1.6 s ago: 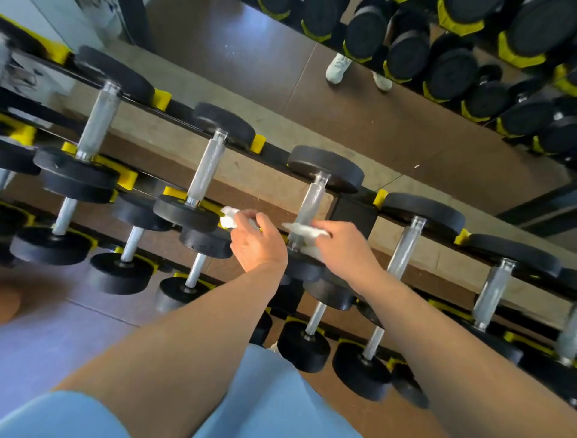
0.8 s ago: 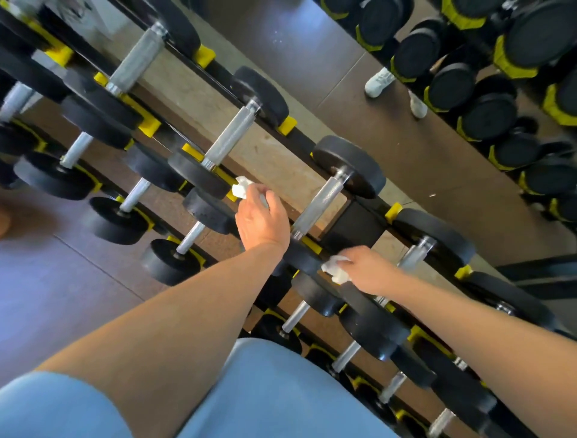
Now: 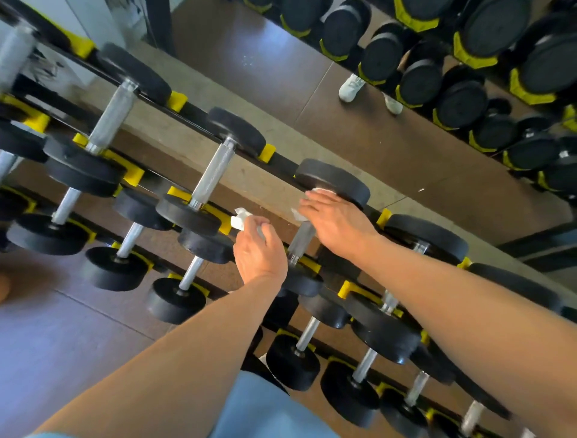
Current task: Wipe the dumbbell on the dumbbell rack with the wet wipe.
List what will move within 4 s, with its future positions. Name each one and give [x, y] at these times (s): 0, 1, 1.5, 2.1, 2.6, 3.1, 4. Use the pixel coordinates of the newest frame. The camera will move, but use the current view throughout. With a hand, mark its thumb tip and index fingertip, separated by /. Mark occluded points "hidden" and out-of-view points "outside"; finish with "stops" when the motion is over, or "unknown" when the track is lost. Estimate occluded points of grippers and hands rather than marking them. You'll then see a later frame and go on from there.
white wet wipe: [311, 202] [294, 186] [289, 181] [312, 195] [336, 233] [335, 238] [302, 259]
right hand: [318, 218]/[301, 202] [313, 206]/[300, 188] [302, 202]/[293, 188] [312, 224]/[300, 217] [349, 215]/[343, 210] [350, 231]/[345, 225] [314, 277]/[308, 265]

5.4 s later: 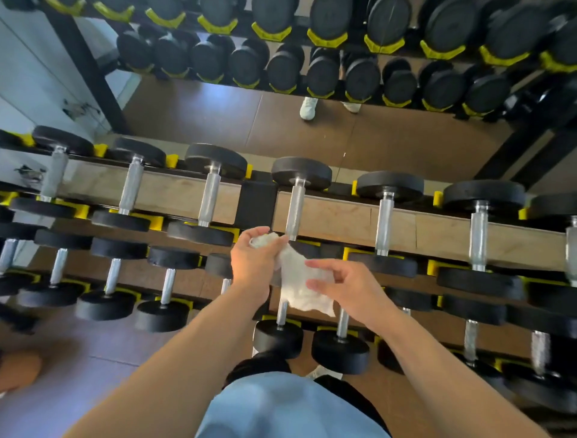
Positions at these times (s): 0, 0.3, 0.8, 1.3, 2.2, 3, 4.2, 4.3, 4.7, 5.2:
white wet wipe: [302, 282] [291, 251] [295, 236] [282, 234] [303, 232] [289, 195] [280, 190] [283, 195] [296, 189] [282, 220]
small white spray bottle: [262, 242] [252, 229] [258, 221] [266, 210] [251, 204] [248, 221] [244, 219] [243, 219] [236, 221] [237, 222]
left hand: [285, 234]/[266, 228] [276, 226]/[257, 212] [280, 224]/[278, 216] [281, 215]/[283, 206] [262, 198]/[267, 200] [261, 216]/[261, 213] [255, 216]/[259, 211] [255, 217]/[258, 211] [251, 215]/[249, 209] [251, 214]/[250, 208]
right hand: [305, 282]/[304, 259] [311, 256]/[314, 253] [304, 219]/[301, 215] [296, 213]/[282, 221] [307, 225]/[306, 219] [305, 202]/[289, 194] [293, 195]/[281, 187] [292, 202]/[280, 199] [298, 215]/[289, 211] [292, 219]/[285, 223]

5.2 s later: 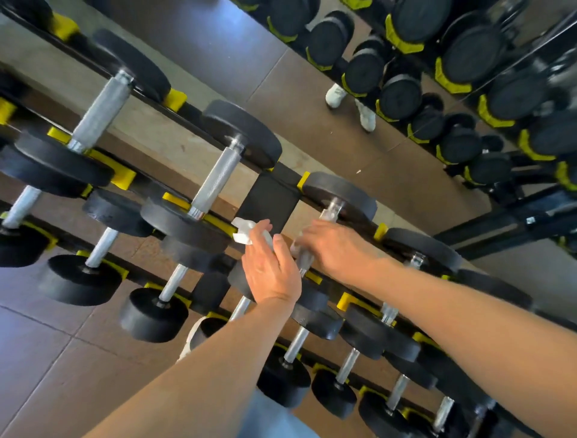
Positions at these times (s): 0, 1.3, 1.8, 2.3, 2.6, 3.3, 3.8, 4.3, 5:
white wet wipe: [299, 246] [346, 268] [315, 265] [321, 267] [321, 252] [310, 272] [309, 271] [312, 258] [391, 325]
small white spray bottle: [249, 234] [261, 229] [260, 229] [261, 230] [262, 230] [260, 230] [259, 229] [260, 230] [314, 255]
left hand: [274, 235]/[270, 220] [280, 235]/[279, 221] [280, 235]/[277, 222] [282, 234]/[277, 223] [283, 234]/[278, 222] [279, 235]/[277, 225] [279, 235]/[277, 224] [280, 235]/[277, 225] [344, 263]/[335, 259]
right hand: [313, 251]/[300, 250] [366, 253]/[360, 249] [322, 267]/[321, 257] [333, 263]/[328, 252] [316, 261]/[320, 253] [317, 277]/[297, 269] [317, 277]/[295, 264] [320, 275]/[306, 256] [403, 324]/[403, 298]

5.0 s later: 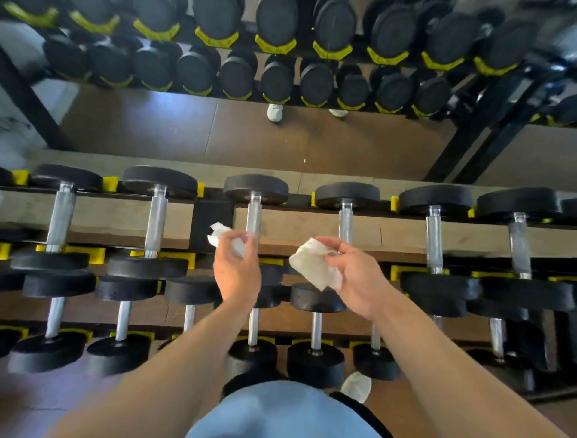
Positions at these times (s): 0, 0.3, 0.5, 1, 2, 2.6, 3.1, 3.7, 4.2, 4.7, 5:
white wet wipe: [315, 264] [385, 284] [411, 297] [413, 290] [339, 255] [341, 259] [358, 258] [343, 259] [340, 244] [367, 223] [354, 255]
small white spray bottle: [227, 239] [348, 276] [368, 293] [339, 275] [296, 249] [292, 254] [294, 251] [298, 248] stops
left hand: [254, 234]/[249, 236] [381, 268]/[360, 265] [400, 286]/[378, 282] [398, 288]/[390, 285] [308, 244]/[310, 240] [303, 246]/[306, 242] [306, 244]/[308, 242] [310, 242]/[311, 241] [309, 243]/[311, 242] [309, 243]/[309, 241] [311, 243]/[314, 244]
right hand: [323, 258]/[315, 239] [387, 272]/[378, 257] [431, 282]/[411, 272] [431, 292]/[419, 276] [343, 257]/[336, 257] [346, 263]/[337, 266] [355, 259]/[354, 266] [351, 260]/[340, 261] [352, 254]/[340, 255] [371, 211]/[365, 216] [360, 262]/[350, 253]

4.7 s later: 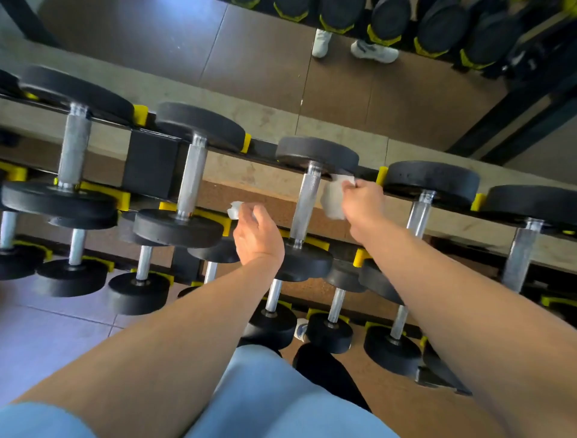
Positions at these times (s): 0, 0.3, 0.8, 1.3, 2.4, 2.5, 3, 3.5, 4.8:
white wet wipe: [336, 196] [307, 232] [325, 242] [346, 253] [501, 332] [501, 323] [491, 269] [404, 217] [446, 228]
small white spray bottle: [239, 212] [241, 212] [235, 214] [235, 211] [448, 335] [447, 331] [384, 268] [356, 234] [357, 236]
left hand: [253, 208]/[259, 205] [255, 209]/[263, 209] [250, 211]/[255, 205] [255, 207]/[259, 204] [493, 332]/[457, 317] [487, 327]/[461, 315] [423, 264]/[406, 261] [377, 230]/[374, 228] [377, 233]/[376, 231]
right hand: [344, 181]/[337, 186] [310, 243]/[304, 228] [287, 223]/[286, 225] [351, 241]/[346, 237] [508, 370]/[497, 345] [519, 340]/[511, 329] [515, 254]/[515, 248] [413, 229]/[402, 220] [452, 218]/[447, 213]

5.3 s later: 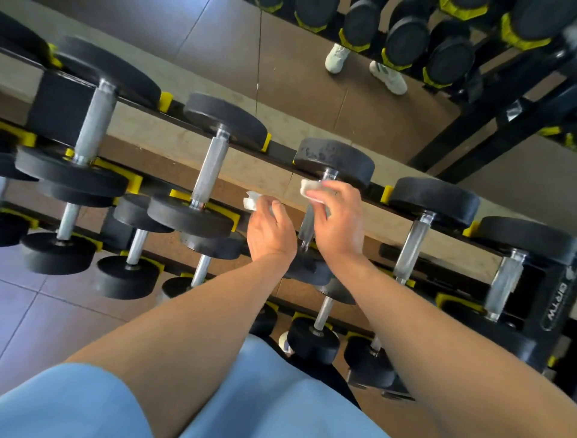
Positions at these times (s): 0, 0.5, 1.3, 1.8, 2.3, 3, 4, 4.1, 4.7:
white wet wipe: [312, 191] [310, 193] [306, 197] [314, 238] [318, 246] [319, 242] [372, 257] [400, 273] [471, 348]
small white spray bottle: [255, 202] [251, 202] [252, 202] [254, 201] [257, 201] [259, 201] [274, 195] [304, 203] [436, 345]
left hand: [271, 203]/[277, 205] [268, 201]/[275, 202] [268, 202]/[275, 202] [271, 201]/[277, 201] [274, 202]/[280, 204] [275, 202]/[280, 206] [295, 207]/[293, 203] [331, 216]/[326, 213] [470, 341]/[444, 324]
right hand: [314, 200]/[313, 188] [291, 227]/[287, 225] [321, 198]/[315, 189] [315, 224]/[310, 226] [324, 232]/[317, 234] [319, 245]/[320, 240] [383, 246]/[375, 242] [411, 265]/[402, 258] [480, 367]/[476, 318]

